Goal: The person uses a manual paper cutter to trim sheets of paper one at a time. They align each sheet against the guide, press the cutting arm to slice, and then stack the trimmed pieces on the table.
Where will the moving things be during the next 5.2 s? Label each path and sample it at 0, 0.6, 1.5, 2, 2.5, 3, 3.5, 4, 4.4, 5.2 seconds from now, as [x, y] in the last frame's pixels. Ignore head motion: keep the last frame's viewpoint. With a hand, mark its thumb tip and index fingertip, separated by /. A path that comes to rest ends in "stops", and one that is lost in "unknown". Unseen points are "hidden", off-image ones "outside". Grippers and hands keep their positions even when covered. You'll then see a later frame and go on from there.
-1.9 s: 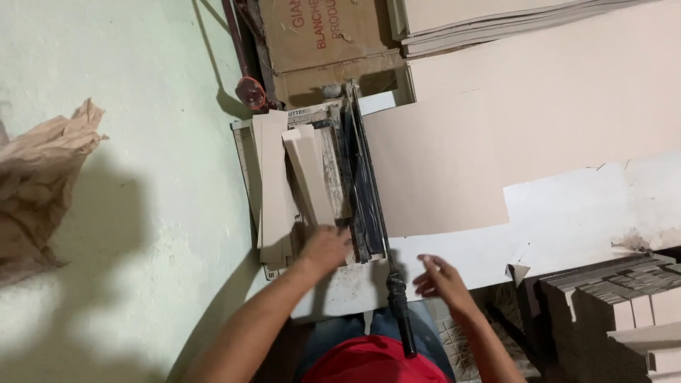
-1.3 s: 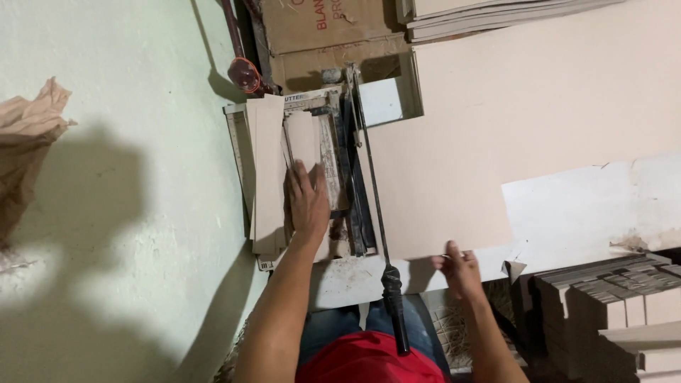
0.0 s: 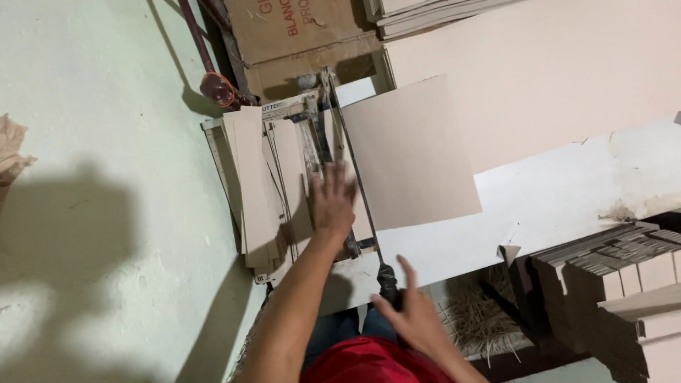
paper cutter arm with black handle: [370, 218] [370, 222] [365, 204] [366, 206] [370, 217] [370, 217] [370, 217] [364, 203] [370, 216] [370, 216]
short beige paper sheet: [412, 154] [413, 170] [400, 159] [400, 159] [400, 159] [390, 177] [383, 160] [391, 160] [391, 160] [375, 164]
beige paper strip: [352, 176] [288, 186] [287, 184] [287, 184] [287, 184] hidden hidden hidden hidden hidden
beige paper strip: hidden hidden hidden [347, 172] [335, 187] [287, 172] [293, 178] [293, 178] [293, 178] hidden
beige paper strip: hidden hidden hidden hidden hidden hidden hidden [347, 170] [346, 178] [283, 186]
left hand: [358, 214]/[353, 171] [308, 232]/[315, 226] [341, 212]/[343, 170] [353, 221]/[341, 168] [353, 248]/[352, 253] [314, 205]/[299, 178] [355, 215]/[340, 169] [349, 217]/[340, 167] [363, 238]/[353, 246] [360, 215]/[344, 170]
right hand: [375, 295]/[396, 255] [443, 224]/[445, 230] [378, 289]/[384, 256] [377, 278]/[384, 249] [427, 226]/[440, 229] [415, 230]/[412, 240] [410, 221]/[404, 232] [385, 282]/[384, 249] [414, 245]/[425, 245] [418, 211]/[421, 195]

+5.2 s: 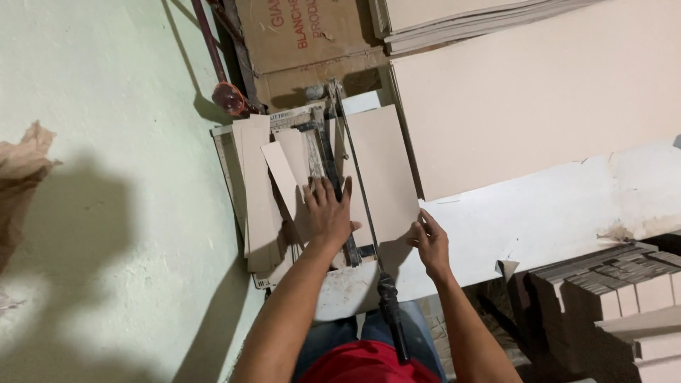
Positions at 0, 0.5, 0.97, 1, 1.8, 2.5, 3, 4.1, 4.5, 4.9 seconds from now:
short beige paper sheet: [378, 176] [384, 175] [384, 175] [384, 175] [395, 170] [368, 179] [375, 178] [375, 178] [376, 172] [365, 193]
beige paper strip: hidden hidden [348, 173] [348, 173] [315, 204] [296, 181] stops
beige paper strip: hidden hidden hidden hidden hidden hidden hidden [351, 183] [285, 199] [281, 191]
left hand: [361, 225]/[347, 180] [351, 230]/[334, 216] [354, 229]/[365, 188] [352, 229]/[372, 192] [329, 217]/[298, 190] [327, 197]/[311, 167] [353, 219]/[342, 182] [372, 236]/[371, 246] [317, 256]/[322, 250] [314, 223]/[301, 198]
right hand: [418, 222]/[422, 208] [363, 310]/[391, 264] [374, 304]/[396, 263] [376, 306]/[398, 261] [424, 216]/[422, 209] [399, 220]/[403, 208] [400, 240]/[404, 224] [392, 262]/[390, 254] [397, 207]/[400, 193] [388, 223]/[387, 214]

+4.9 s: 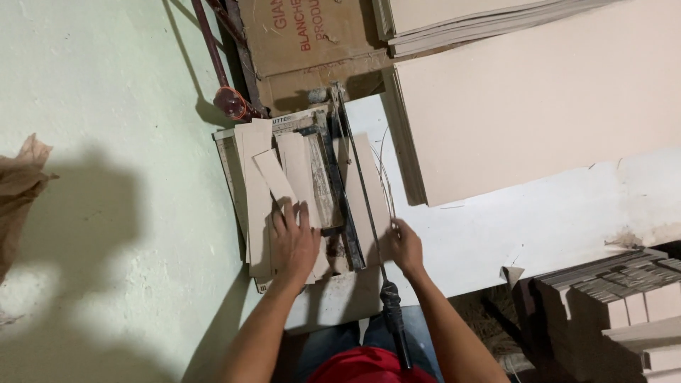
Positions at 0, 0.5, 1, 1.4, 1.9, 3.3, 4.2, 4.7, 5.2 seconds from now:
paper cutter arm with black handle: [373, 231] [373, 231] [369, 218] [368, 215] [374, 229] [374, 229] [364, 200] [376, 233] [377, 234]
short beige paper sheet: [367, 199] [362, 183] [373, 182] [373, 182] [373, 182] [354, 187] [353, 189] [353, 189] [352, 199]
beige paper strip: [283, 197] [299, 189] [299, 189] [299, 189] [299, 189] hidden hidden hidden hidden
beige paper strip: hidden hidden hidden [354, 185] [349, 193] [299, 187] stops
left hand: [316, 230]/[302, 204] [370, 230]/[347, 189] [360, 235]/[346, 184] [360, 233]/[346, 182] [356, 243]/[347, 251] [354, 222]/[345, 190] [359, 230]/[346, 179] [361, 230]/[347, 178] [360, 246]/[377, 237]
right hand: [390, 230]/[390, 220] [388, 215]/[384, 203] [374, 307]/[388, 275] [385, 294]/[388, 264] [391, 247]/[395, 254] [376, 227]/[372, 225] [377, 289]/[386, 263] [380, 312]/[393, 274] [384, 318]/[394, 276]

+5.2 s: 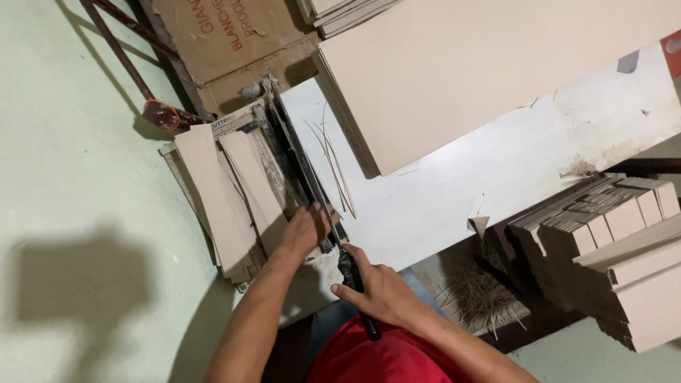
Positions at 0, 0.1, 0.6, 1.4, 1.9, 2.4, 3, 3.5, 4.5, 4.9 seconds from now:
short beige paper sheet: [306, 186] [304, 190] [287, 238] [259, 206] [255, 201] [250, 177] [259, 195] stops
long beige paper sheet: [495, 59] [495, 59] [495, 59] [495, 59] [495, 59] [495, 59] [495, 59] [495, 59] [515, 13] [513, 21]
left hand: [321, 229]/[336, 217] [327, 240]/[337, 231] [292, 273]/[298, 265] [233, 185]/[227, 180] [226, 175]/[218, 168] [276, 186]/[267, 165] [311, 245]/[335, 280] [459, 319]/[458, 271] [404, 161]/[373, 157] [400, 151]/[398, 156]
right hand: [334, 288]/[343, 247] [335, 288]/[343, 248] [369, 254]/[367, 241] [339, 199]/[337, 192] [328, 197]/[332, 195] [336, 191]/[331, 177] [432, 269]/[434, 246] [435, 252]/[441, 227] [411, 143]/[429, 151] [429, 140]/[437, 158]

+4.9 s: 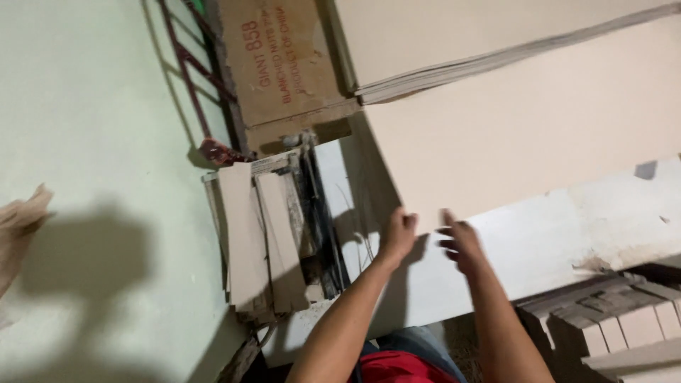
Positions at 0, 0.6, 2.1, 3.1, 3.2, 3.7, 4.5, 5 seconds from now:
paper cutter arm with black handle: [331, 245] [331, 245] [337, 243] [340, 257] [340, 257] [341, 247] [338, 257] [343, 255]
long beige paper sheet: [532, 122] [481, 192] [460, 176] [457, 182] [458, 180] [464, 179] [464, 179] [466, 189]
beige paper strip: hidden hidden hidden hidden hidden hidden [321, 216] [276, 232]
left hand: [416, 215]/[414, 218] [304, 267]/[295, 253] [329, 259]/[318, 208] [325, 255]/[316, 219] [334, 259]/[318, 227] [330, 264]/[321, 215] [339, 259]/[336, 259] [296, 278]/[301, 271]
right hand: [444, 210]/[450, 226] [425, 272]/[432, 280] [335, 322]/[354, 295] [394, 255]/[394, 262] [392, 254]/[390, 262] [346, 325]/[355, 295] [347, 312]/[351, 286] [429, 258]/[433, 268]

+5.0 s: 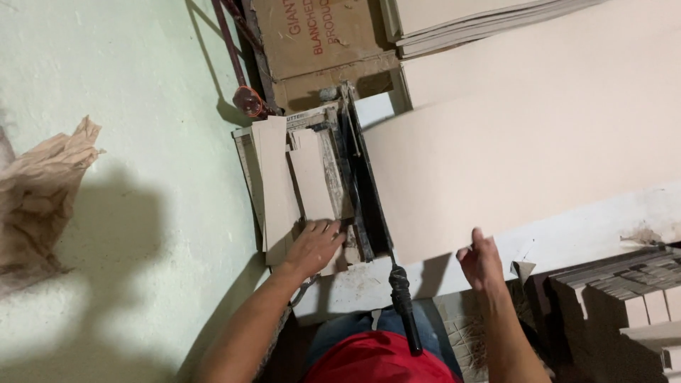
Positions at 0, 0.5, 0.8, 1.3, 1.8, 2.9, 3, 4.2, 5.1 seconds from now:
long beige paper sheet: [527, 154] [521, 146] [524, 144] [524, 144] [537, 144] [526, 147] stops
beige paper strip: hidden hidden hidden [366, 178] [315, 189] [314, 181] [314, 181] [314, 181] hidden
beige paper strip: hidden hidden hidden hidden hidden hidden hidden [344, 198] [311, 194]
left hand: [336, 245]/[340, 237] [370, 225]/[358, 180] [359, 221]/[355, 176] [360, 215]/[387, 187] [335, 245]/[340, 238] [370, 224]/[357, 182] [370, 226]/[357, 180] [365, 257]/[362, 259] [369, 230]/[354, 187]
right hand: [475, 228]/[479, 238] [430, 226]/[429, 238] [370, 301]/[399, 257] [393, 294]/[414, 257] [475, 215]/[479, 229] [429, 246]/[427, 246] [406, 264]/[412, 242] [457, 230]/[457, 231] [409, 255]/[416, 246]

